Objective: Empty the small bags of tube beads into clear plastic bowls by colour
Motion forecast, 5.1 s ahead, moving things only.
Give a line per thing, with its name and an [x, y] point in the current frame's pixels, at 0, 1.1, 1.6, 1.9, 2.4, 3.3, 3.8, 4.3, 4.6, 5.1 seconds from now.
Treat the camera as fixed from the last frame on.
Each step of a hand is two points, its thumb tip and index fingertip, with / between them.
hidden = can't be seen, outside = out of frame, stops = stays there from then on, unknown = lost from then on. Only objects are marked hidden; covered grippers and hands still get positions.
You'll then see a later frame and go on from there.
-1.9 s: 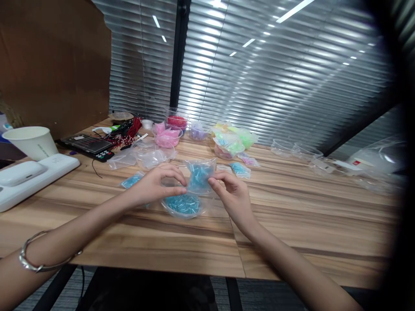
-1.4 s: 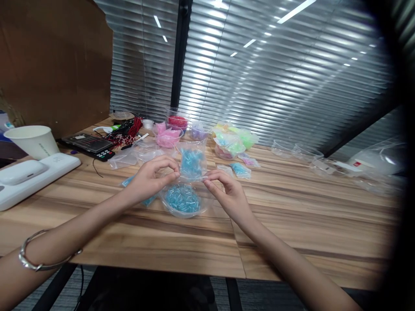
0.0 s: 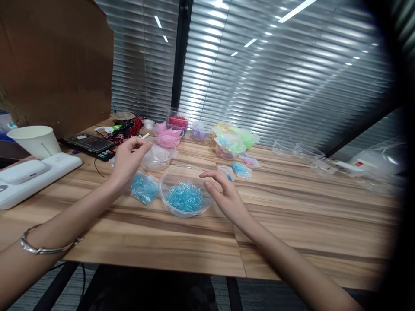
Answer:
small zip bag of blue tube beads: [145, 188] [126, 230] [191, 165] [197, 178] [198, 177] [191, 182] [191, 182] stops
left hand: [152, 144]/[149, 149] [138, 216]/[146, 221] [176, 167]/[174, 166] [182, 176]/[179, 176] [183, 175]/[179, 176] [192, 200]/[191, 203] [192, 204]/[188, 205] [194, 201]/[189, 205] stops
right hand: [207, 182]/[201, 178] [209, 184]/[201, 184] [218, 179]/[213, 178] [209, 189]/[211, 187] [218, 187]/[227, 190] [193, 205]/[196, 188] [198, 205]/[194, 205] [202, 199]/[196, 204] [203, 199]/[198, 205] [204, 196]/[200, 202]

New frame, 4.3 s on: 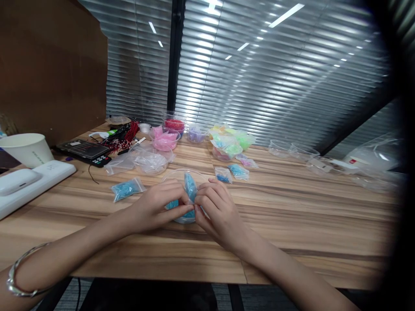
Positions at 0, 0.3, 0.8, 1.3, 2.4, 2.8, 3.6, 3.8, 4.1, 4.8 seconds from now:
left hand: [191, 207]/[186, 211] [191, 205]/[186, 211] [189, 204]/[184, 210] [187, 197]/[187, 196] [186, 195]/[187, 174] [182, 191]/[183, 176] [176, 180]/[177, 160] [177, 177]/[180, 165] [176, 174]/[177, 158] [178, 172]/[182, 162]
right hand: [199, 204]/[193, 210] [200, 204]/[195, 211] [201, 201]/[197, 207] [202, 194]/[203, 201] [211, 178]/[210, 186] [208, 179]/[208, 185] [200, 188]/[205, 179] [200, 189]/[200, 180] [200, 190]/[199, 184] [197, 194]/[202, 191]

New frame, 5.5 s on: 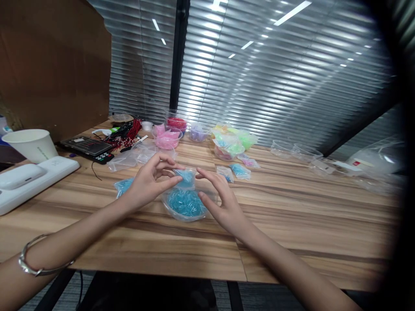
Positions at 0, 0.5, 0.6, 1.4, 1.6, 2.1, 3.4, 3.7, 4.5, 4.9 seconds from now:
small zip bag of blue tube beads: [185, 179] [190, 190] [190, 190] [190, 186] [188, 184] [195, 187] [195, 189] [196, 188] [191, 183] [192, 188]
left hand: [181, 179]/[175, 166] [183, 185]/[184, 177] [183, 185]/[185, 177] [182, 180]/[181, 179] [180, 175]/[176, 176] [184, 187]/[184, 181] [187, 193]/[190, 190] [187, 192]/[189, 191] [182, 182]/[181, 183] [184, 188]/[184, 189]
right hand: [201, 193]/[198, 170] [203, 191]/[200, 189] [203, 191]/[201, 189] [205, 185]/[204, 182] [202, 187]/[201, 186] [204, 188]/[204, 188] [203, 191]/[203, 190] [203, 190]/[202, 190] [205, 185]/[205, 187] [204, 188]/[205, 191]

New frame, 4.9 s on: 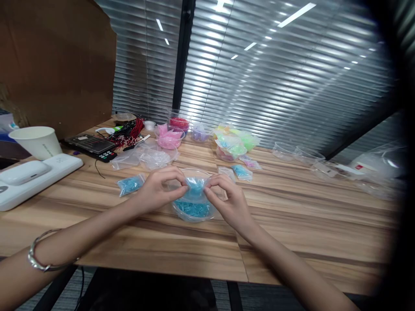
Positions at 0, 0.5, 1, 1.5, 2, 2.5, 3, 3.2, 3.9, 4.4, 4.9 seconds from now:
small zip bag of blue tube beads: [195, 187] [194, 188] [195, 187] [195, 185] [194, 188] [203, 176] [197, 166] [197, 168] [197, 173] stops
left hand: [187, 187]/[187, 188] [187, 186]/[187, 188] [186, 185]/[187, 186] [186, 183]/[185, 186] [187, 185]/[186, 186] [189, 183]/[190, 181] [185, 177]/[185, 179] [187, 180]/[185, 181] [187, 183]/[187, 184] stops
right hand: [207, 188]/[207, 191] [205, 189]/[206, 191] [205, 188]/[206, 190] [208, 187]/[208, 190] [205, 188]/[205, 190] [216, 178]/[216, 180] [212, 180]/[211, 179] [212, 181]/[211, 181] [207, 184]/[208, 187] stops

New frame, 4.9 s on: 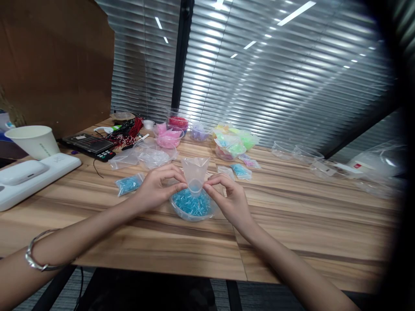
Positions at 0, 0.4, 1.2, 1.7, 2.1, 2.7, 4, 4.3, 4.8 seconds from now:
small zip bag of blue tube beads: [195, 174] [198, 167] [197, 168] [158, 139] [160, 156] hidden hidden hidden hidden
small zip bag of blue tube beads: [129, 184] [129, 184] [129, 184] [129, 184] [129, 184] [138, 180] [196, 202] [200, 199] [204, 198]
left hand: [188, 185]/[187, 186] [185, 178]/[181, 177] [183, 180]/[173, 179] [156, 151]/[149, 151] [150, 152]/[149, 148] [147, 189]/[151, 179] [193, 209]/[213, 191] [195, 207]/[212, 197] [194, 192]/[202, 196]
right hand: [206, 186]/[206, 188] [209, 182]/[210, 183] [209, 184]/[209, 187] [213, 181]/[209, 182] [210, 183]/[206, 184] [223, 173]/[215, 172] [200, 197]/[201, 203] [198, 196]/[202, 203] [202, 192]/[201, 203]

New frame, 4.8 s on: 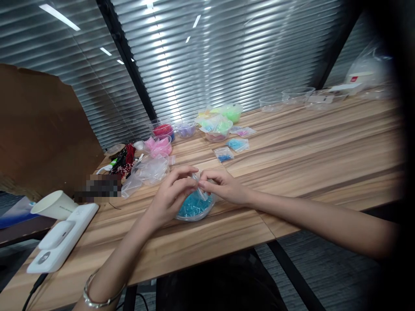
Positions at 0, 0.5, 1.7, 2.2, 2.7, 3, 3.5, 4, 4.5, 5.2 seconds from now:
small zip bag of blue tube beads: [196, 189] [199, 190] [193, 187] [190, 188] [186, 189] [184, 190] [183, 189] [185, 189] [186, 187] [188, 184]
left hand: [193, 187]/[200, 187] [195, 188]/[203, 190] [203, 201]/[192, 190] [200, 197]/[190, 171] [198, 194]/[189, 172] [195, 193]/[187, 170] [196, 192]/[191, 167] [196, 192]/[192, 168] [197, 191]/[193, 171] [190, 185]/[193, 168]
right hand: [199, 184]/[205, 193] [199, 184]/[205, 193] [200, 179]/[207, 189] [200, 179]/[208, 189] [200, 179]/[207, 188] [199, 184]/[203, 185] [198, 190]/[193, 187] [200, 188]/[203, 189] [202, 184]/[202, 185] [206, 173]/[200, 174]

